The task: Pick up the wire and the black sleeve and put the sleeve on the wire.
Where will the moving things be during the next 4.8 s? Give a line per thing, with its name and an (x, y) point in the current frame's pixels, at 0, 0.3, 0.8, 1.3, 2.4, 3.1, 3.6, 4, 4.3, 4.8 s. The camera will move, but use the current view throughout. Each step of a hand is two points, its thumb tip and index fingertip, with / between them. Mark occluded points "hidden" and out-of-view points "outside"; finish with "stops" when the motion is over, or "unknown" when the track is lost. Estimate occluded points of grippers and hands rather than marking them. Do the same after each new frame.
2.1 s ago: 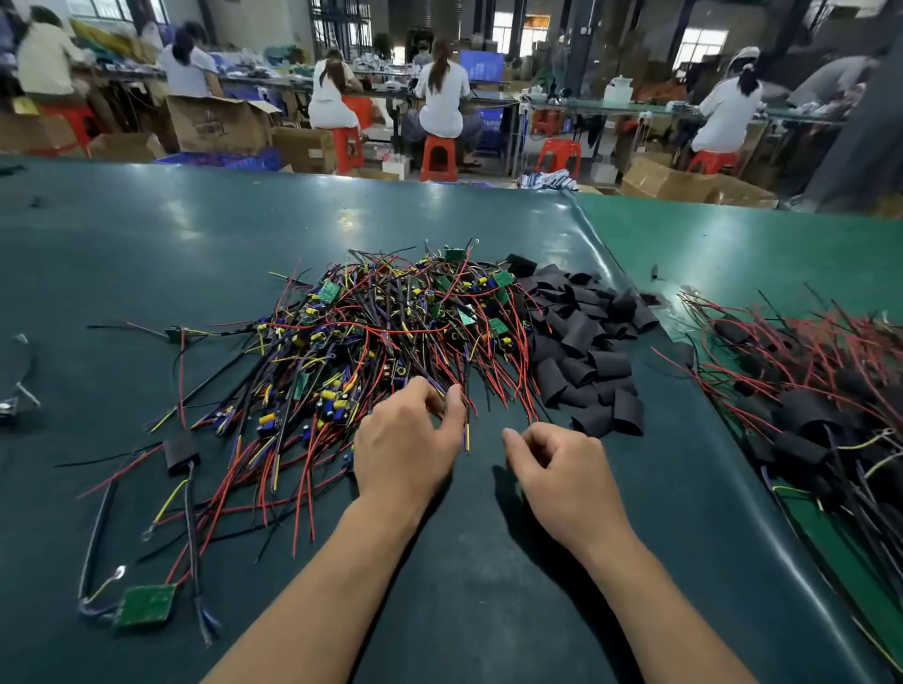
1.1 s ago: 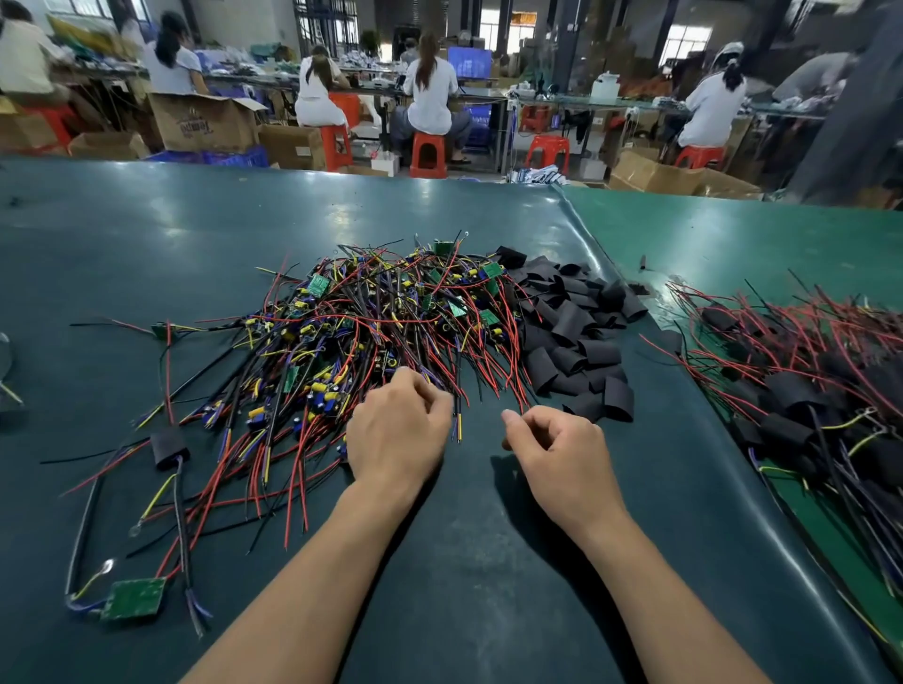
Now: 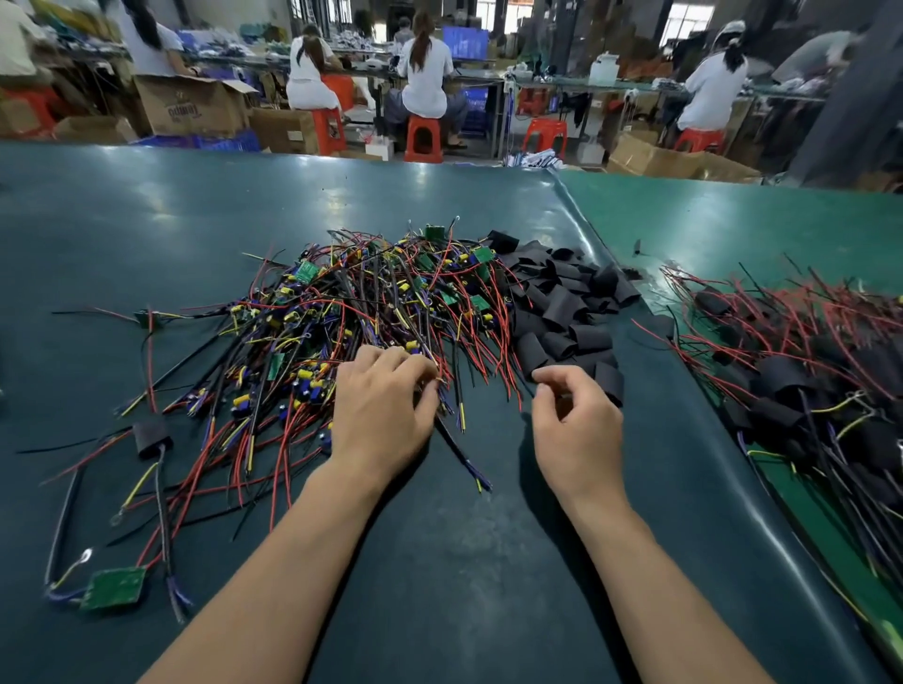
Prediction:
wire assembly with small circuit board: (413, 351) (449, 367) (514, 356) (573, 397) (555, 407) (605, 357) (611, 363) (612, 369) (633, 365) (629, 368)
black sleeve: hidden hidden hidden hidden (506, 422) (493, 432) (465, 425) (462, 386) (465, 385) (460, 378)
left hand: (429, 381)/(429, 373) (440, 367)/(451, 357) (459, 385)/(456, 350) (470, 393)/(472, 373) (508, 448)/(508, 398) (501, 441)/(496, 382) (482, 434)/(485, 415) (470, 399)/(460, 370) (471, 397)/(453, 371) (466, 392)/(444, 374)
right hand: (547, 386)/(534, 373) (505, 404)/(501, 369) (556, 355)/(533, 360) (585, 354)/(565, 371) (517, 395)/(517, 410) (624, 330)/(618, 340) (574, 358)/(591, 349) (571, 371)/(591, 355) (591, 358)/(606, 348) (587, 363)/(602, 355)

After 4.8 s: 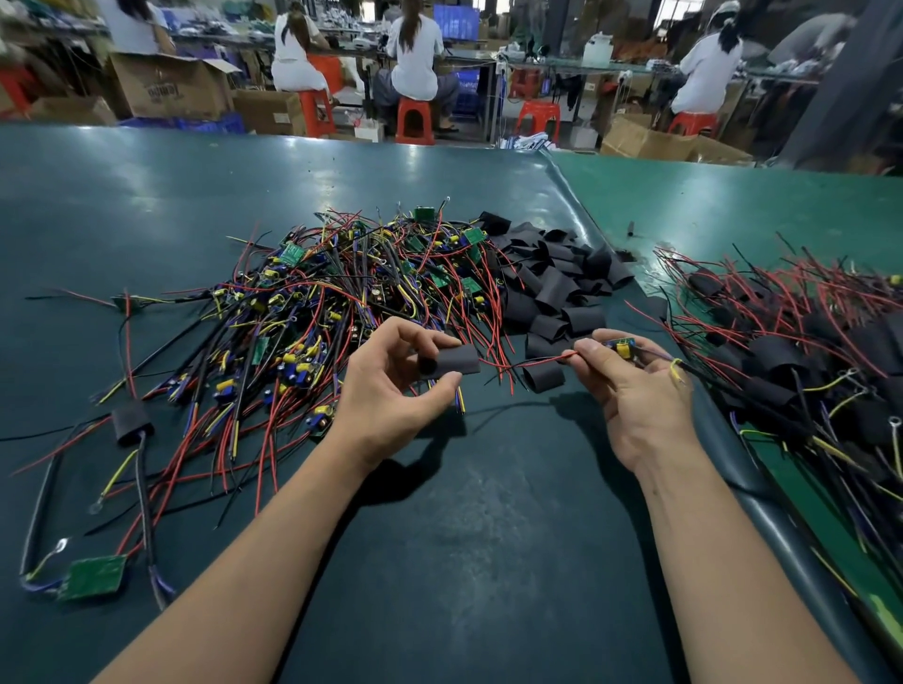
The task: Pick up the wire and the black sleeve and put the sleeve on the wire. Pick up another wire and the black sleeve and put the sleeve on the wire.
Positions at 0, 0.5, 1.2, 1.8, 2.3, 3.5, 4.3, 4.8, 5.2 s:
wire assembly with small circuit board: (622, 350) (624, 350) (596, 354) (532, 358) (513, 370) (496, 373) (483, 367) (723, 363) (723, 363)
black sleeve: (450, 361) (457, 376) (467, 362) (480, 377) (477, 376) (481, 375) (475, 368) (723, 363) (723, 363)
left hand: (456, 375)/(434, 357) (462, 388)/(445, 358) (467, 386)/(449, 351) (483, 397)/(484, 345) (480, 398)/(481, 355) (483, 393)/(483, 354) (484, 385)/(480, 352) (460, 361)/(458, 333) (413, 354)/(391, 331)
right hand: (579, 345)/(595, 336) (581, 347)/(595, 336) (557, 344)/(563, 344) (533, 337)/(523, 351) (525, 340)/(527, 355) (509, 374)/(512, 361) (511, 355)/(493, 355) (702, 342)/(712, 353) (641, 348)/(633, 347)

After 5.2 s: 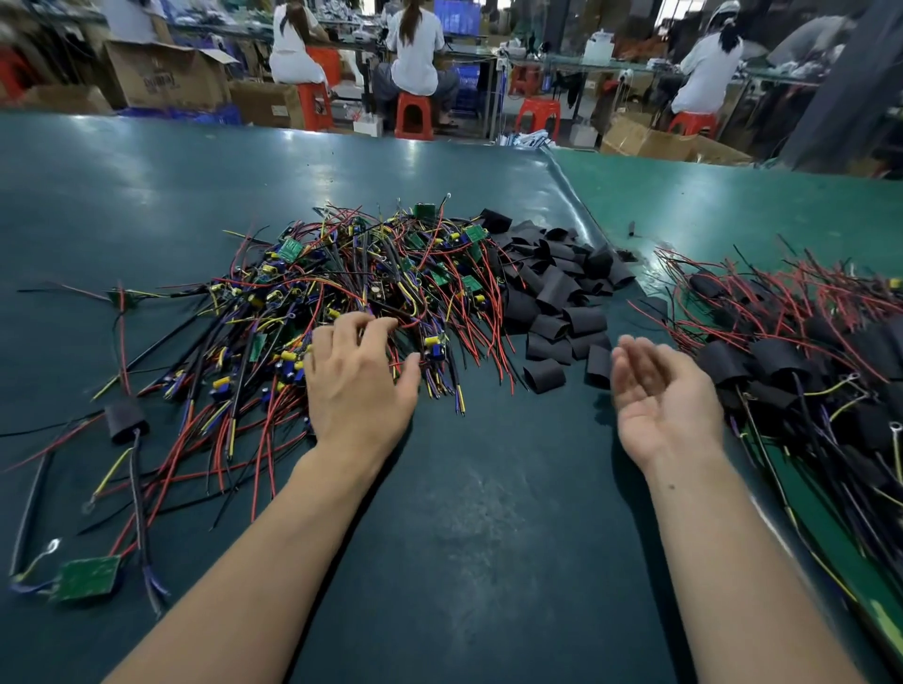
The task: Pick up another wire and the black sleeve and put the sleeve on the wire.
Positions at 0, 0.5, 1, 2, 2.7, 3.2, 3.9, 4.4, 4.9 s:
wire assembly with small circuit board: hidden (506, 357) (582, 343) (554, 365) (599, 329) (612, 335) (627, 334) (603, 338) (604, 336)
black sleeve: (545, 375) (514, 391) (487, 404) (473, 412) (456, 412) (454, 362) (443, 350) (429, 340) (425, 341)
left hand: (413, 352)/(391, 329) (492, 369)/(483, 370) (502, 412)/(490, 414) (500, 421)/(496, 403) (479, 417)/(486, 387) (463, 370)/(450, 318) (453, 359)/(433, 308) (441, 347)/(408, 289) (440, 349)/(415, 298)
right hand: (644, 349)/(636, 347) (488, 390)/(485, 320) (551, 330)/(549, 339) (554, 334)/(549, 357) (611, 319)/(580, 307) (584, 328)/(584, 322) (581, 337)/(600, 320) (559, 351)/(574, 332) (565, 352)/(576, 328)

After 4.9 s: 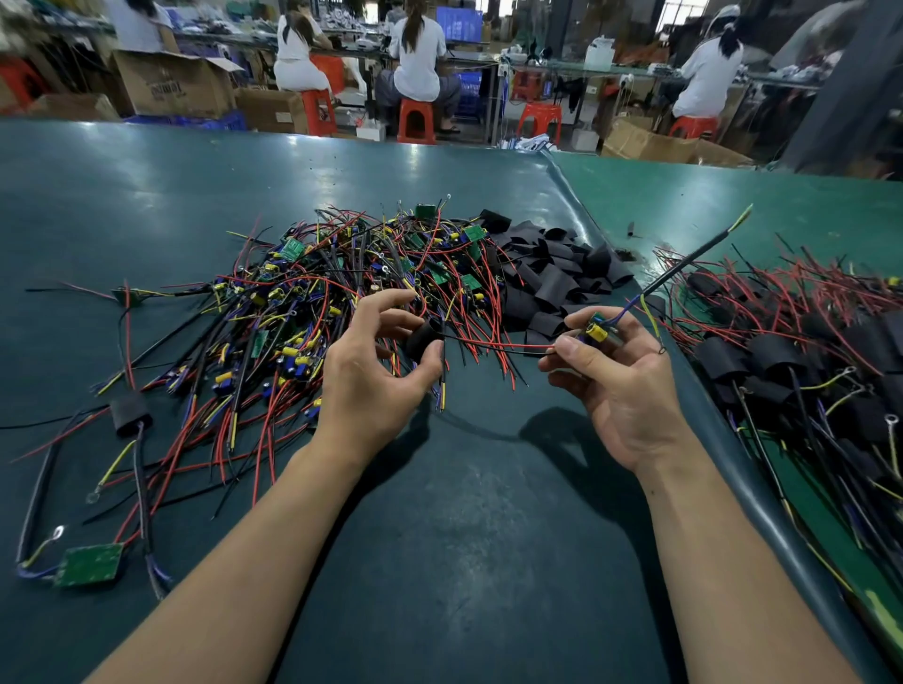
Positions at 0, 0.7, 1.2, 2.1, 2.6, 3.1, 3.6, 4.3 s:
wire assembly with small circuit board: (598, 330) (615, 331) (618, 331) (602, 338) (612, 338) (623, 332) (608, 336) (601, 340)
black sleeve: (423, 337) (437, 342) (438, 341) (434, 337) (438, 345) (440, 346) (432, 339) (440, 351)
left hand: (437, 344)/(412, 294) (443, 348)/(425, 301) (445, 346)/(426, 302) (445, 344)/(421, 297) (447, 351)/(428, 303) (450, 351)/(432, 303) (442, 344)/(423, 297) (455, 361)/(443, 308)
right hand: (560, 345)/(570, 322) (580, 343)/(587, 318) (581, 341)/(589, 320) (565, 354)/(574, 332) (570, 346)/(584, 331) (580, 337)/(597, 319) (561, 347)/(579, 329) (557, 352)/(571, 336)

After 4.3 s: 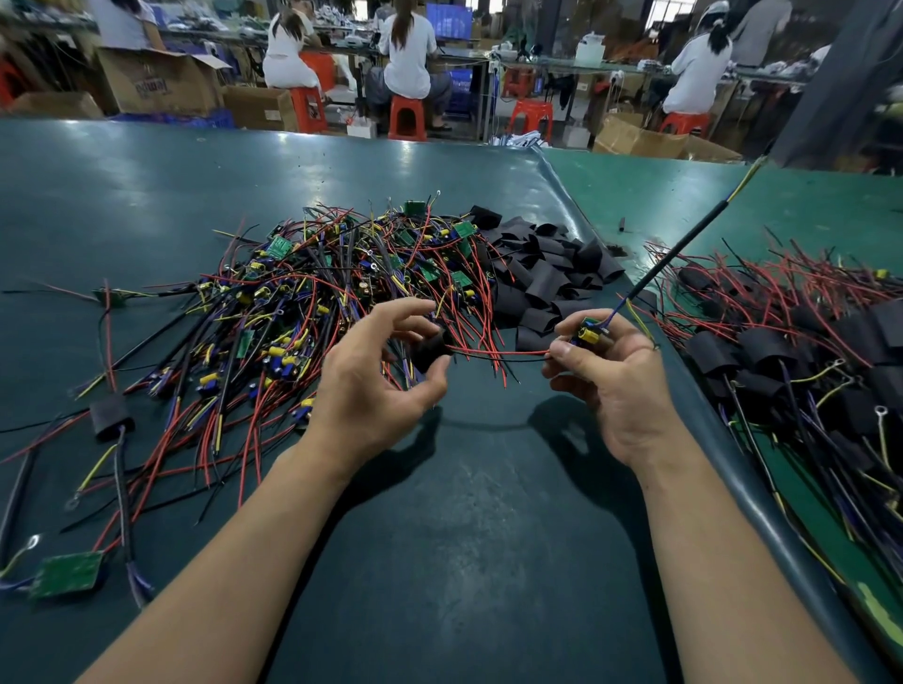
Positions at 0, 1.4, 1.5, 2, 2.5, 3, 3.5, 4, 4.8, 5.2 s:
wire assembly with small circuit board: (591, 334) (491, 357) (489, 358) (488, 344) (493, 339) (486, 341) (481, 345) (487, 344) (491, 353) (493, 351)
black sleeve: (429, 348) (462, 369) (461, 369) (461, 350) (463, 347) (455, 352) (449, 357) (438, 354) (452, 372) (463, 368)
left hand: (444, 358)/(431, 304) (468, 373)/(469, 360) (465, 372)/(469, 360) (457, 364)/(467, 345) (464, 361)/(468, 335) (465, 362)/(459, 337) (473, 367)/(461, 354) (455, 348)/(461, 332) (444, 359)/(452, 339) (462, 380)/(456, 368)
right hand: (547, 348)/(561, 331) (493, 347)/(509, 343) (490, 351)/(512, 346) (494, 337)/(513, 339) (491, 352)/(513, 338) (492, 354)/(512, 341) (494, 359)/(511, 350) (503, 353)/(517, 344) (497, 358)/(515, 346) (506, 354)/(521, 345)

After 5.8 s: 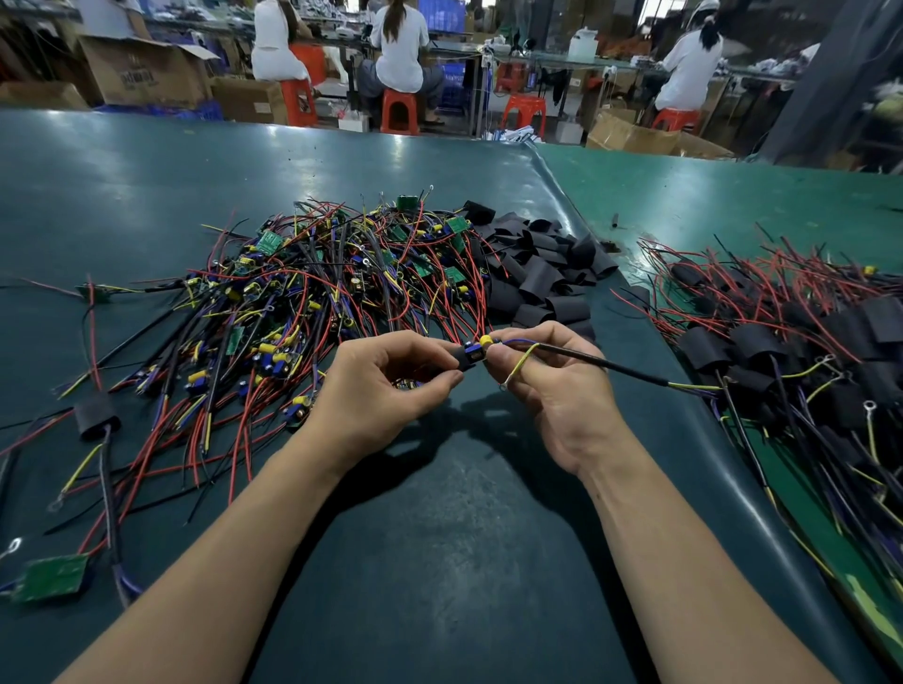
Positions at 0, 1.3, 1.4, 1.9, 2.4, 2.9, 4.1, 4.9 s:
wire assembly with small circuit board: (477, 348) (472, 350) (479, 352) (460, 359) (465, 353) (468, 340) (454, 338) (472, 333)
black sleeve: (451, 361) (442, 361) (445, 363) (438, 365) (446, 359) (450, 347) (446, 339) (467, 334)
left hand: (454, 379)/(456, 366) (458, 369)/(459, 355) (464, 376)/(464, 346) (467, 380)/(453, 340) (456, 377)/(454, 327) (478, 377)/(454, 314) (429, 316)/(445, 322) (455, 347)/(457, 315)
right hand: (484, 354)/(504, 343) (478, 365)/(502, 355) (480, 368)/(505, 357) (463, 369)/(479, 361) (475, 369)/(495, 357) (483, 354)/(497, 339) (467, 344)/(469, 336) (492, 332)/(506, 312)

